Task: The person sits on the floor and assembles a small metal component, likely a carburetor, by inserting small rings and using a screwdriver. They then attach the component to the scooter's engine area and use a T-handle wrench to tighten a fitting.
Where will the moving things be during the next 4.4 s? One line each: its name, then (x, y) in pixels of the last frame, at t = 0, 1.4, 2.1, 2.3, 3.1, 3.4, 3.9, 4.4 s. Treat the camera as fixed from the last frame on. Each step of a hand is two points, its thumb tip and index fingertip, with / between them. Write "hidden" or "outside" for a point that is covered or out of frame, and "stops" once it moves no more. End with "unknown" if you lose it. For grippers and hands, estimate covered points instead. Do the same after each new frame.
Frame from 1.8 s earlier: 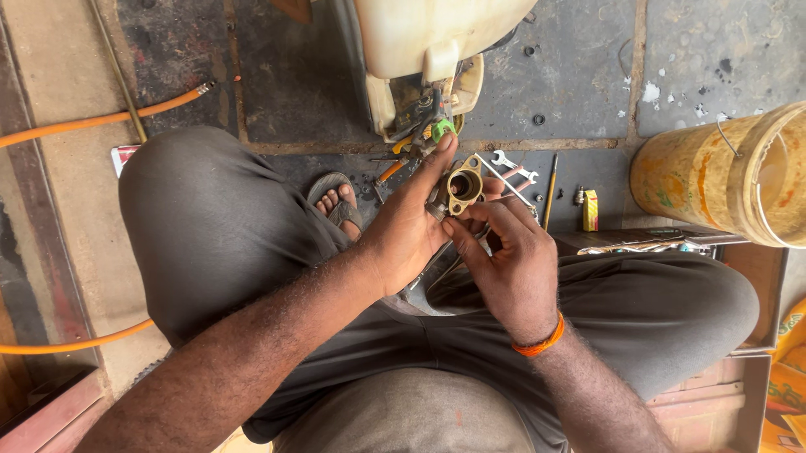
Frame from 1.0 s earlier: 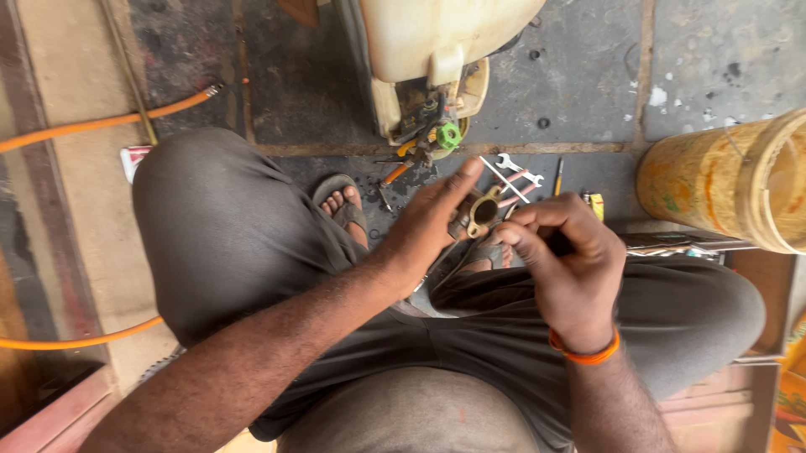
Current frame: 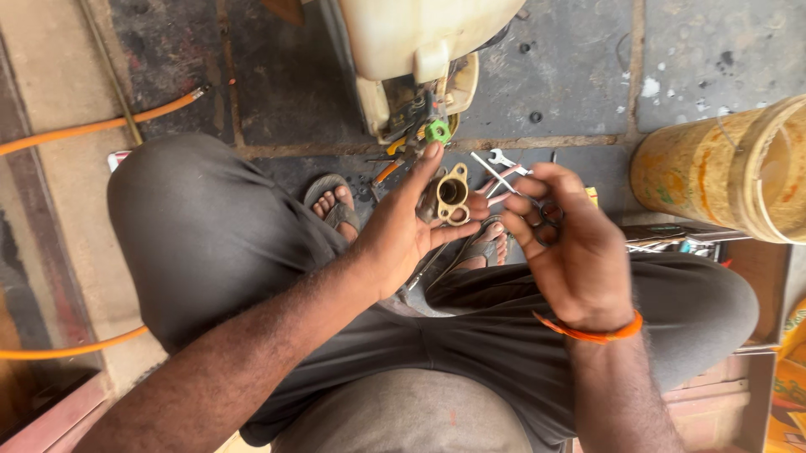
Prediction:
brass flanged pump housing: (448, 194) (452, 181) (457, 197) (459, 198) (472, 216) (468, 224) (472, 222) (465, 200)
black rubber seal ring: hidden hidden (529, 213) (518, 191) (487, 209) (497, 200) (512, 186) (525, 174)
left hand: (431, 150)/(468, 176) (437, 144)/(480, 169) (438, 150)/(473, 176) (440, 152)/(473, 178) (464, 166)/(485, 211) (471, 174)/(489, 216) (478, 177)/(476, 215) (450, 155)/(471, 198)
right hand: (562, 182)/(531, 183) (486, 223)/(490, 207) (548, 198)/(523, 167) (545, 203)/(523, 172) (494, 216)/(511, 199) (481, 223)/(504, 210) (486, 229)/(503, 199) (549, 178)/(528, 161)

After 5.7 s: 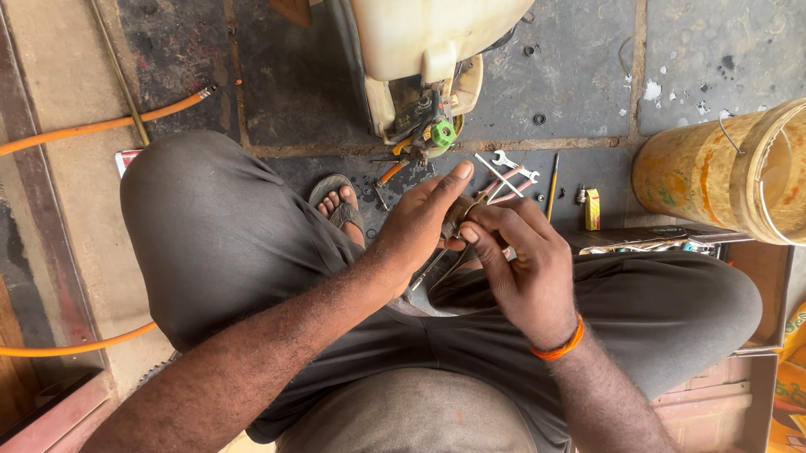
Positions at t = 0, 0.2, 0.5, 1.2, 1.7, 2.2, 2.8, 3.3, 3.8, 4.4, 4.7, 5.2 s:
brass flanged pump housing: (461, 216) (469, 218) (471, 225) (470, 210) (449, 175) (457, 185) (467, 207) (468, 203) (456, 182) (466, 195) (470, 204) (480, 207)
brass spacer ring: hidden hidden hidden hidden (462, 206) (525, 197) (479, 207) hidden hidden hidden hidden hidden
thin metal ring: hidden hidden hidden hidden hidden hidden hidden hidden hidden (510, 191) (482, 202) (486, 206)
left hand: (462, 169)/(472, 211) (467, 172)/(475, 212) (474, 184)/(479, 216) (458, 160)/(479, 207) (430, 132)/(470, 151) (435, 140)/(461, 157) (455, 160)/(480, 201) (448, 154)/(482, 186) (436, 134)/(491, 164) (451, 154)/(469, 196) (461, 167)/(476, 197) (477, 173)/(488, 199)
right hand: (468, 235)/(472, 219) (482, 227)/(496, 208) (483, 228)/(490, 206) (509, 212)/(512, 193) (469, 233)/(471, 205) (554, 200)/(527, 200) (472, 228)/(482, 209) (498, 211)/(512, 198) (451, 226)/(475, 192) (524, 198)/(515, 180) (494, 209)/(497, 191) (497, 206)/(507, 192)

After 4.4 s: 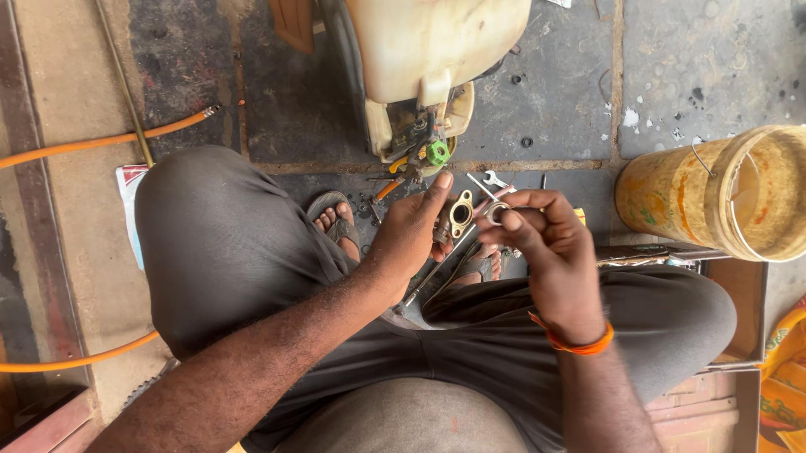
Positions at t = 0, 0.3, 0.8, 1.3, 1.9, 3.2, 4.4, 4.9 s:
brass flanged pump housing: (457, 216) (461, 225) (470, 228) (473, 232) (483, 222) (471, 215) (386, 158) (359, 137)
thin metal ring: (497, 213) (471, 223) (475, 227) hidden hidden hidden hidden hidden
left hand: (443, 178)/(460, 217) (452, 190)/(467, 218) (467, 196)/(478, 220) (476, 200)/(495, 228) (484, 206)/(497, 226) (464, 200)/(474, 207) (389, 148)/(405, 129) (341, 127)/(362, 139)
right hand: (510, 220)/(502, 202) (483, 229)/(486, 213) (486, 227)/(495, 214) (496, 215)/(470, 192) (504, 209)/(465, 192) (497, 210)/(466, 182) (711, 282)/(703, 245) (471, 265)/(469, 244)

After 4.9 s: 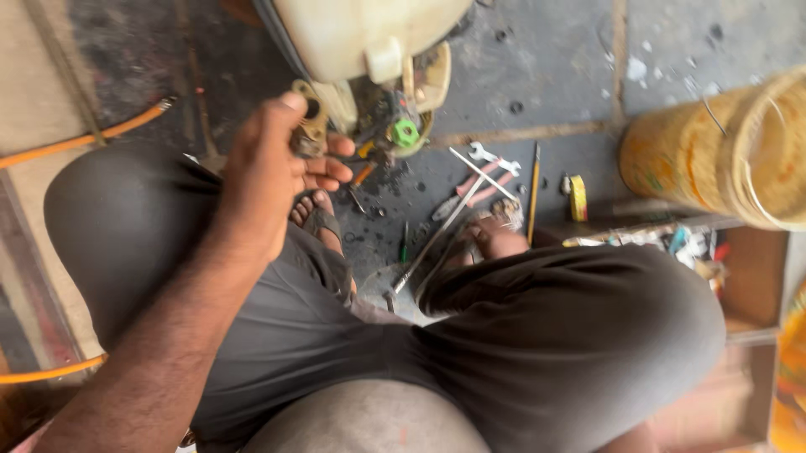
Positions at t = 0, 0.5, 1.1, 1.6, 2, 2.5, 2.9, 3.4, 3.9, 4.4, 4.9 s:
brass flanged pump housing: (309, 120) (296, 140) (399, 157) (443, 189) (442, 175) (442, 165) (427, 178) (400, 228) (400, 230) (453, 198) (451, 204)
left hand: (282, 110)/(315, 120) (300, 126)/(296, 126) (395, 147)/(402, 143) (436, 185)/(434, 157) (424, 174)/(450, 145) (425, 179)/(445, 146) (426, 172)/(427, 157) (380, 206)/(407, 176) (382, 193)/(404, 178) (427, 169)/(444, 148) (363, 137)/(442, 165)
right hand: (470, 240)/(467, 218) (416, 237)/(399, 224) (692, 196)/(670, 193) (562, 221)/(590, 176) (434, 206)/(462, 169) (440, 193)/(457, 146) (407, 213)/(438, 134) (387, 266)/(420, 186) (383, 261)/(417, 185) (418, 217)/(479, 160) (426, 242)/(441, 161)

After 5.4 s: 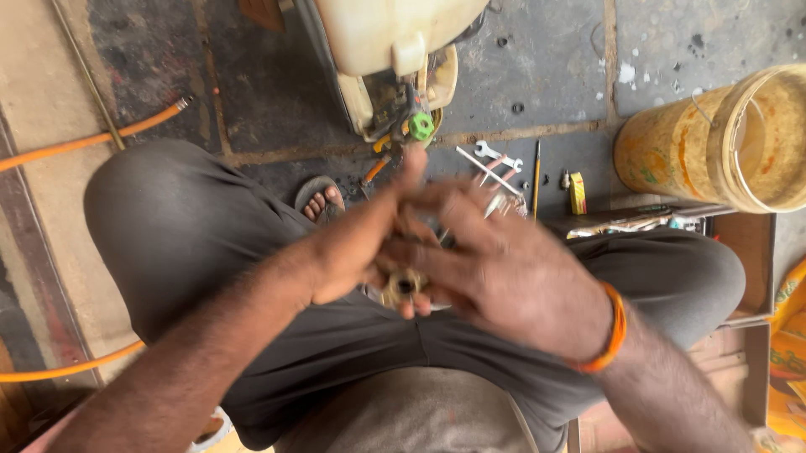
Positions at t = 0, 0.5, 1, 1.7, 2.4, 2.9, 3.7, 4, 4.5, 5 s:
brass flanged pump housing: (404, 274) (269, 152) (365, 192) (355, 158) (384, 185) (391, 204) (366, 180) (376, 196) (390, 215) (392, 226)
dark round seal with metal center: hidden hidden hidden hidden (475, 205) (427, 199) hidden hidden (421, 213) (420, 220)
left hand: (381, 139)/(438, 238) (173, 32)/(319, 134) (283, 71)/(382, 168) (284, 38)/(382, 135) (329, 97)/(396, 149) (342, 116)/(408, 165) (295, 114)/(378, 153) (318, 120)/(392, 167) (339, 123)/(409, 189) (346, 117)/(420, 205)
right hand: (407, 301)/(373, 240) (405, 219)/(408, 203) (390, 229)/(393, 217) (525, 130)/(505, 141) (489, 219)/(476, 185) (425, 224)/(440, 186) (463, 205)/(455, 141) (607, 169)/(534, 122) (437, 210)/(407, 162) (420, 234)/(394, 170)

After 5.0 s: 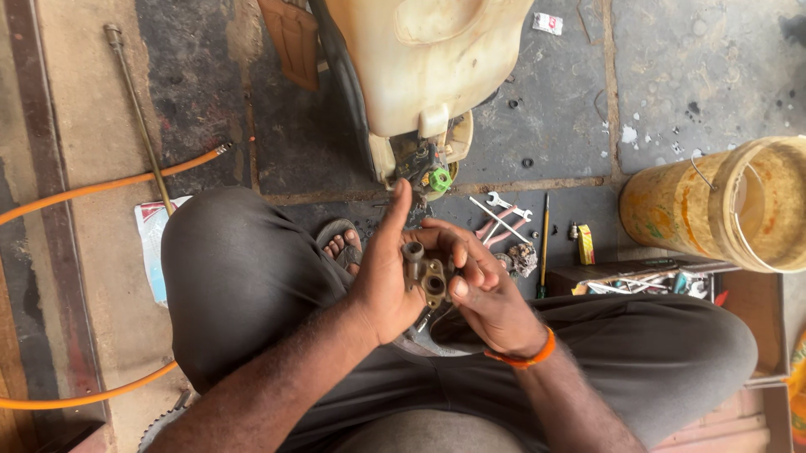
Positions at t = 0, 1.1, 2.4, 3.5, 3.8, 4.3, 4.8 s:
brass flanged pump housing: (428, 277) (419, 280) (425, 281) (420, 303) (422, 290) (416, 284) (415, 281)
dark round seal with metal center: (452, 272) (446, 280) (448, 284) (432, 313) (441, 295) (439, 287) (437, 285)
left hand: (393, 182)/(454, 260) (354, 169)/(443, 257) (369, 179)/(448, 264) (370, 176)/(435, 282) (361, 180)/(444, 271) (361, 176)/(436, 265) (361, 178)/(440, 262)
right hand: (455, 286)/(427, 226) (472, 273)/(439, 260) (465, 273)/(450, 263) (448, 309)/(436, 289) (462, 292)/(442, 278) (455, 285)/(437, 280) (453, 280)/(434, 278)

